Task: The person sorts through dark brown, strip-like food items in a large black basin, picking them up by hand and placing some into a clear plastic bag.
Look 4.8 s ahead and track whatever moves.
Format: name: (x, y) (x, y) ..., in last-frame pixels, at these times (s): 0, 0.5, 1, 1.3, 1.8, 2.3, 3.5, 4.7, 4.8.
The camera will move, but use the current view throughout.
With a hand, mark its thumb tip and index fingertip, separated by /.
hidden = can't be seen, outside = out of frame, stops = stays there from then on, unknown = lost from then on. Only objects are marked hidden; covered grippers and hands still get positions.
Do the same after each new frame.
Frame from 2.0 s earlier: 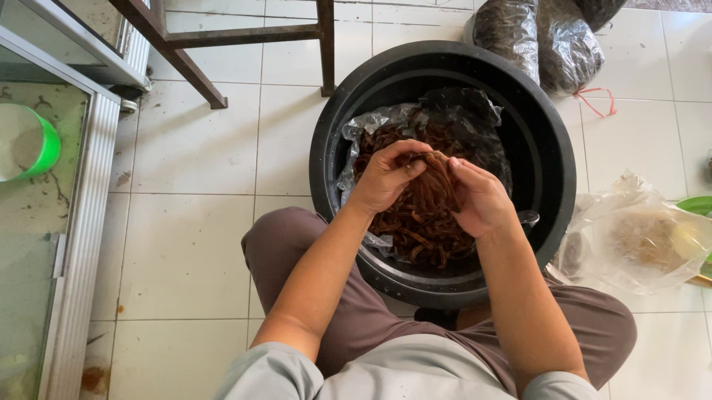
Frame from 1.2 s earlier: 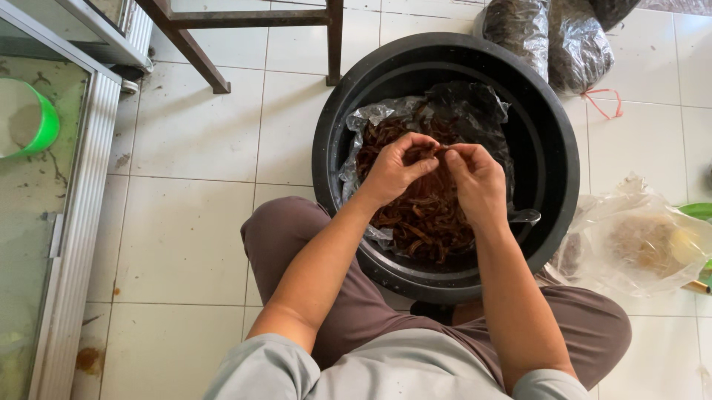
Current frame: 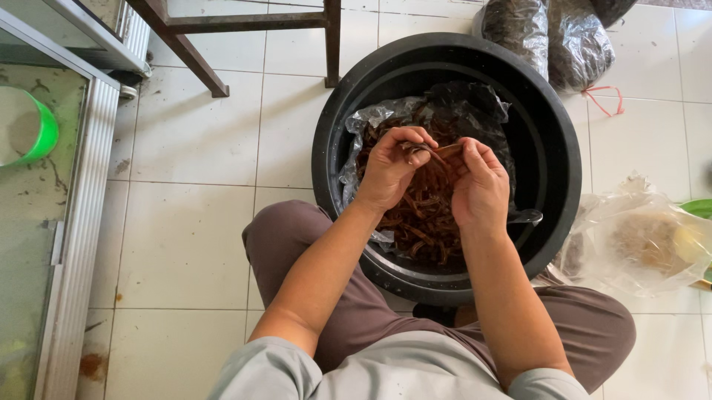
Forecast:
bunch of dark brown strips: (432, 153) (418, 157) (440, 161) (418, 158) (420, 167) (415, 177) (413, 176) (441, 176) (442, 177)
left hand: (424, 156)/(420, 141) (430, 155)/(428, 146) (445, 169)/(446, 162) (423, 149)/(427, 148) (424, 148)/(437, 143) (410, 132)/(431, 124) (413, 161)/(421, 121) (444, 182)/(447, 177) (446, 185)/(447, 184)
right hand: (470, 145)/(462, 143) (515, 137)/(509, 138) (484, 144)/(483, 151) (501, 143)/(510, 147) (430, 168)/(442, 149) (426, 177)/(438, 154) (494, 156)/(498, 143) (448, 180)/(456, 169) (451, 185)/(454, 173)

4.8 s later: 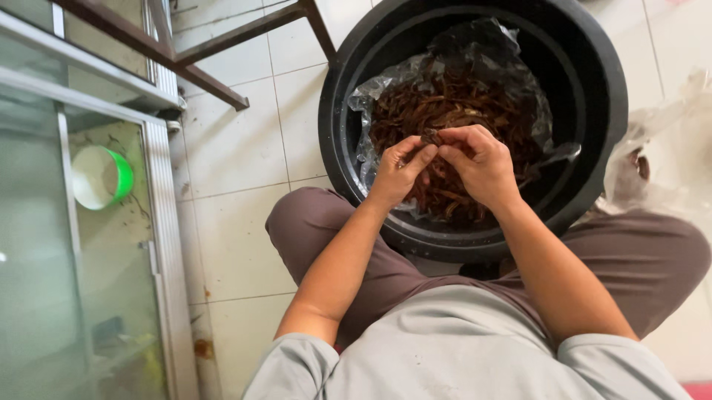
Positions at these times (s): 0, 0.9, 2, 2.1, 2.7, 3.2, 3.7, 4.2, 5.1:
bunch of dark brown strips: (431, 141) (419, 157) (415, 158) (407, 155) (387, 184) (413, 155) (413, 165) (411, 172) hidden
left hand: (436, 150)/(440, 147) (404, 147)/(410, 145) (415, 160)/(416, 154) (397, 153)/(398, 148) (371, 134)/(383, 126) (399, 144)/(403, 131) (390, 148)/(401, 152) (414, 173)/(412, 144) (359, 170)/(352, 154)
right hand: (442, 148)/(443, 134) (545, 129)/(541, 129) (483, 134)/(477, 130) (521, 116)/(512, 106) (459, 136)/(453, 117) (433, 154)/(426, 153) (477, 133)/(475, 112) (431, 169)/(426, 161) (575, 184)/(581, 190)

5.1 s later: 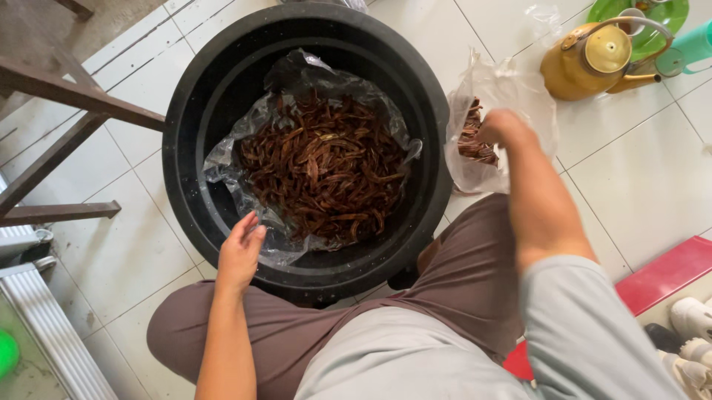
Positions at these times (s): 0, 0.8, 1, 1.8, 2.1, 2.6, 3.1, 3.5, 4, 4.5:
clear plastic bag: (501, 122) (505, 109) (498, 106) (484, 125) (501, 127) (502, 126) (521, 140) (500, 109) (519, 116) (525, 136)
left hand: (266, 228)/(255, 212) (252, 222)/(248, 215) (252, 221)/(248, 213) (258, 221)/(253, 211) (255, 222)/(249, 213) (250, 222)/(243, 212) (482, 179)/(441, 140) (457, 129)/(453, 137) (472, 98)/(470, 109) (483, 111)/(485, 99)
right hand: (480, 141)/(488, 143) (452, 99)/(475, 99) (460, 86)/(484, 90) (452, 105)/(458, 107) (452, 116)/(466, 105) (457, 117)/(451, 100) (470, 112)/(481, 109) (457, 132)/(460, 120) (474, 115)/(478, 112) (475, 125)/(484, 120)

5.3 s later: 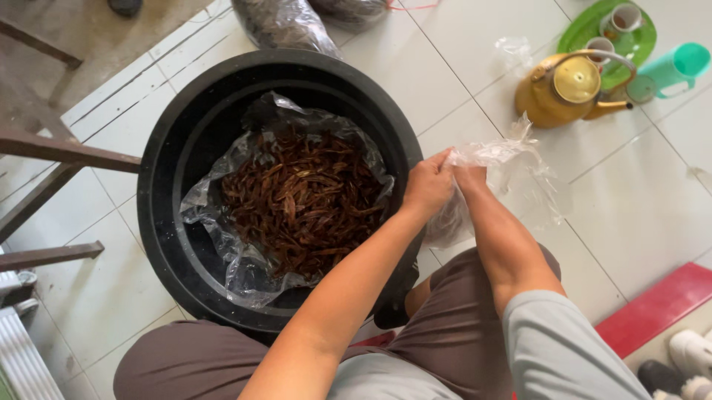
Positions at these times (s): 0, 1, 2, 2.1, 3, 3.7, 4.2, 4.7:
bunch of dark brown strips: hidden (381, 173) (256, 247) (255, 247) (248, 271) (256, 259) (256, 255) (266, 253)
clear plastic bag: (487, 183) (413, 257) stops
left hand: (450, 160)/(453, 147) (355, 205)/(345, 142) (261, 258)/(238, 215) (264, 261)/(239, 216) (237, 287)/(241, 227) (258, 271)/(253, 226) (281, 266)/(239, 225) (270, 259)/(245, 221)
right hand: (444, 165)/(456, 162) (382, 179)/(397, 147) (273, 246)/(276, 240) (277, 236)/(281, 232) (264, 247)/(269, 242) (281, 257)/(284, 249) (270, 265)/(274, 247) (298, 244)/(284, 235)

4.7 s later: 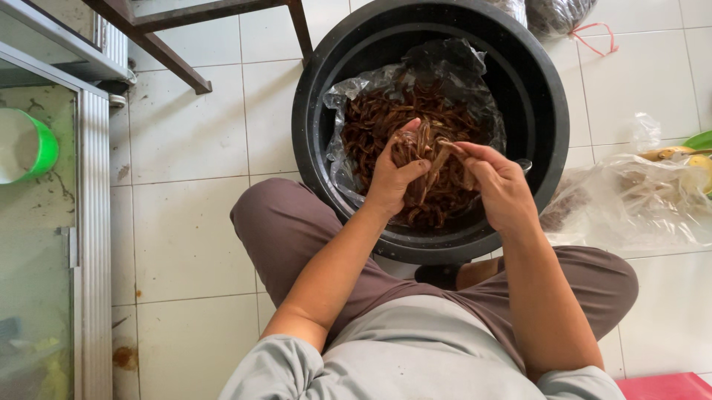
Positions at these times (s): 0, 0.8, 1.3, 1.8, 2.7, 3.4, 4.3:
bunch of dark brown strips: (425, 158) (404, 154) (413, 157) (414, 151) (404, 156) (409, 159) (403, 164)
left hand: (429, 164)/(419, 122) (413, 151)/(400, 131) (418, 160)/(420, 134) (426, 161)/(417, 129) (413, 148)/(410, 122) (414, 152)/(414, 143) (412, 153)/(411, 140)
right hand: (469, 162)/(454, 150) (465, 145)/(462, 139) (436, 159)/(430, 155) (436, 162)/(438, 151) (455, 156)/(456, 137) (433, 158)/(440, 151) (449, 150)/(454, 145)

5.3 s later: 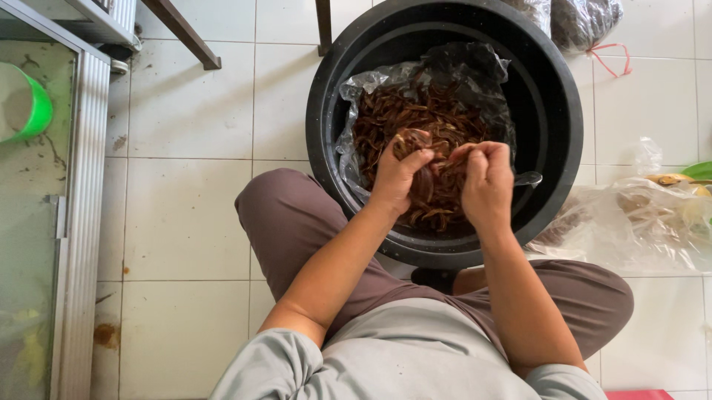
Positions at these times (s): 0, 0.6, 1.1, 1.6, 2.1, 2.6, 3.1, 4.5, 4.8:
bunch of dark brown strips: (417, 160) (412, 154) (417, 163) (412, 166) (404, 171) (398, 171) (397, 169) (424, 155) (425, 154)
left hand: (431, 153)/(427, 138) (421, 150)/(418, 137) (413, 146)/(431, 131) (406, 153)/(434, 124) (396, 153)/(428, 115) (391, 152)/(425, 117) (394, 145)/(421, 126) (449, 180)/(442, 134) (438, 168)/(441, 151)
right hand: (478, 148)/(472, 149) (447, 148)/(446, 141) (439, 157)/(460, 131) (432, 165)/(441, 144) (488, 137)/(495, 121) (501, 137)/(503, 129) (432, 169)/(437, 160) (438, 150)/(435, 153) (454, 152)/(448, 151)

